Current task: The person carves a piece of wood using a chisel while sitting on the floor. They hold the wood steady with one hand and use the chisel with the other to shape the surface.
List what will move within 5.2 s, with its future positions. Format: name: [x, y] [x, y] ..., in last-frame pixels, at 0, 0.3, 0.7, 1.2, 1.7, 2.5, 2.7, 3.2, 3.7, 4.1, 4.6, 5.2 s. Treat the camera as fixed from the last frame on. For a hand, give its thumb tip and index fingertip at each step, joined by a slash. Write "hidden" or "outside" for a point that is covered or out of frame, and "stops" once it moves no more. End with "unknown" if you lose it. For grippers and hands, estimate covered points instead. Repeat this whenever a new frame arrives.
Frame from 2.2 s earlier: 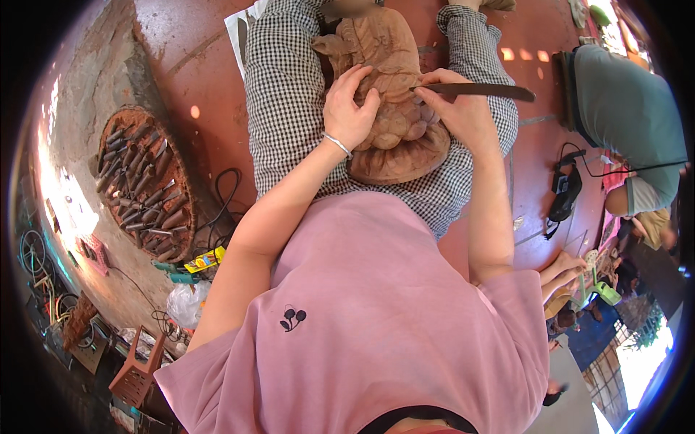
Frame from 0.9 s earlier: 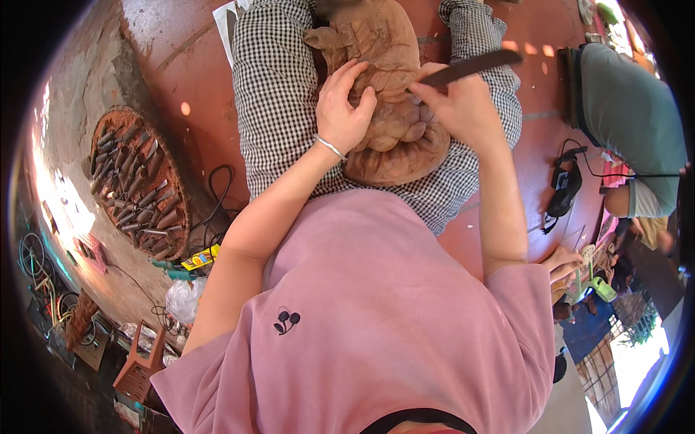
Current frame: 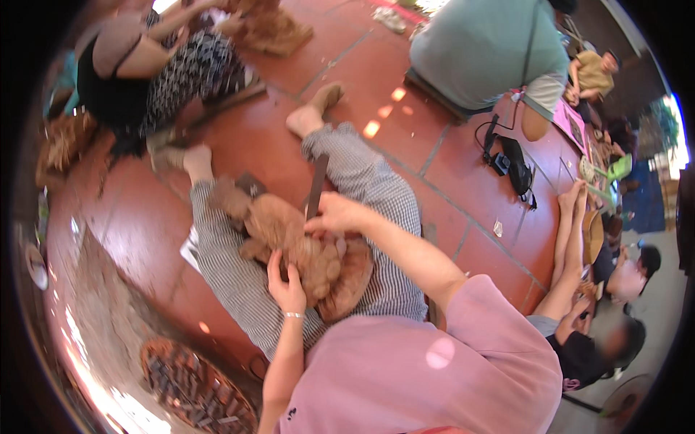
long flat metal chisel: [316, 193] [323, 187] [348, 212] [328, 217] [324, 233] [315, 241] [317, 249] [327, 254] [335, 259] [343, 257] [337, 266] [336, 222]
carved wooden statue: [299, 247] [294, 242] [287, 241] [274, 240] [271, 236] [272, 243] [273, 240] [279, 245] [287, 250] [289, 249] [291, 246] [299, 250]
left hand: [292, 264]/[280, 249] [285, 262]/[275, 247] [279, 259]/[271, 245] [265, 255]/[261, 241] [252, 255]/[254, 246] [251, 244]/[256, 243] [253, 241]/[260, 245] [240, 227]/[229, 214] [249, 222]/[229, 209] [242, 221]/[225, 209] [247, 224]/[229, 208] [248, 221]/[229, 206]
right hand: [309, 228]/[310, 226] [304, 222]/[311, 221] [318, 211]/[320, 217] [303, 216]/[306, 217] [297, 231]/[301, 230] [287, 238]/[293, 238] [285, 243]/[293, 240] [291, 249]/[298, 245] [298, 253]/[302, 250] [304, 255]/[309, 253] [298, 260]/[303, 257] [307, 244]/[310, 239]

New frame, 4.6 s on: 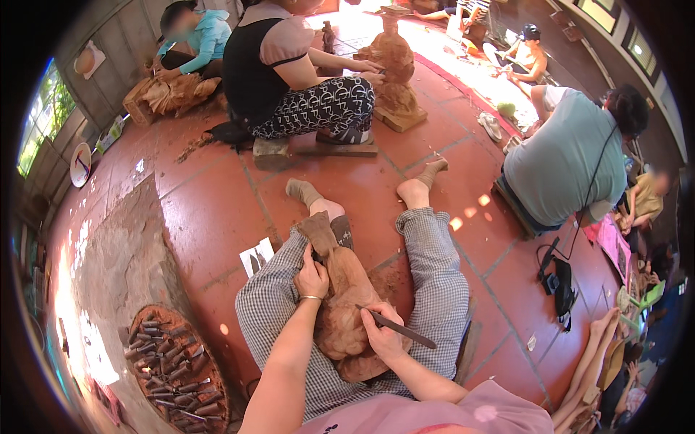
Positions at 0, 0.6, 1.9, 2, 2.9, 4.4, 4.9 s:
long flat metal chisel: [396, 328] [414, 288] [395, 288] [396, 286] [384, 278] [382, 270] [387, 269]
carved wooden statue: [350, 299] [357, 305] [358, 317] stops
right hand: [364, 310]/[369, 310] [380, 299]/[382, 296] [367, 311]/[367, 309] [368, 306]/[368, 305] [360, 307]/[361, 303] [359, 303]/[366, 303] [359, 300]/[365, 300]

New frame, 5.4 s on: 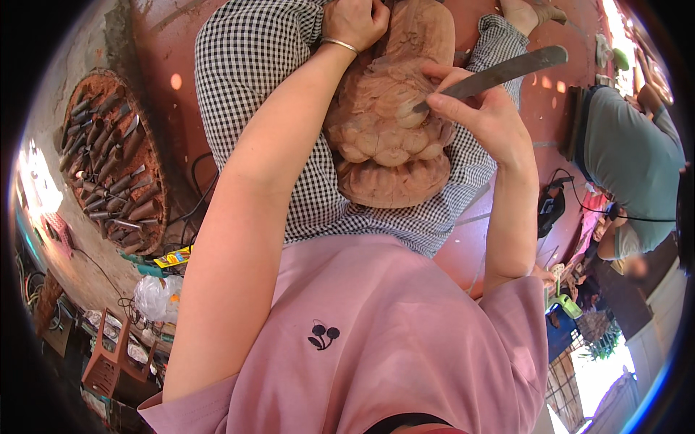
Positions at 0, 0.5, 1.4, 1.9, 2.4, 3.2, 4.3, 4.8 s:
long flat metal chisel: [492, 76] [491, 64] [499, 63] [484, 177] [483, 170] [474, 182] [383, 205] [371, 176]
left hand: [376, 1]/outside [378, 1]/outside outside outside outside outside [411, 219]/[413, 193] [387, 175]/[393, 171]
right hand: [430, 95]/[433, 95] [427, 92]/[429, 95] [436, 91]/[430, 88] [433, 128]/[443, 128] [419, 129]/[428, 124] [418, 130]/[424, 120] [382, 147]/[411, 135] [390, 144]/[408, 122]

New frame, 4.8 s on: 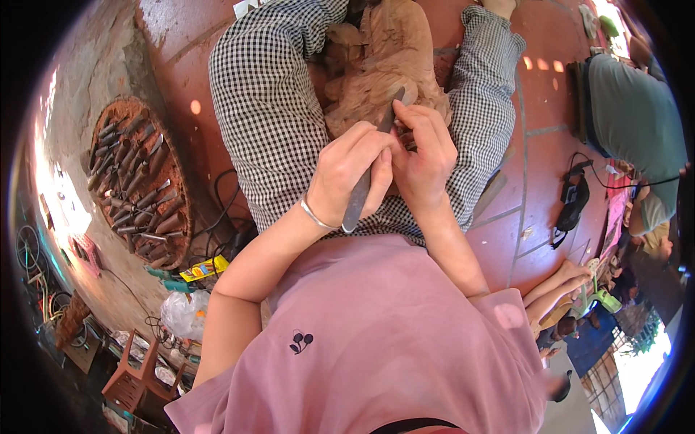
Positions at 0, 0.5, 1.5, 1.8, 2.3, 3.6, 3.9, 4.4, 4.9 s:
long flat metal chisel: [371, 161] [367, 161] [342, 175] [345, 171] [357, 186] [490, 101] [498, 92] [498, 96] [490, 83]
left hand: [385, 156]/[389, 150] [376, 156]/[384, 153] [355, 164]/[365, 164] [357, 162]/[364, 163] [378, 178]/[382, 156] [412, 189]/[408, 166] [413, 188]/[405, 167] [412, 186]/[403, 166] [402, 171]/[404, 164]
right hand: [389, 133]/[397, 106] [383, 134]/[392, 111] [375, 139]/[373, 120] [375, 137]/[377, 118] [378, 140]/[380, 122] [421, 100]/[425, 95] [426, 93]/[429, 92] [446, 84]/[442, 86] [431, 88]/[425, 86]

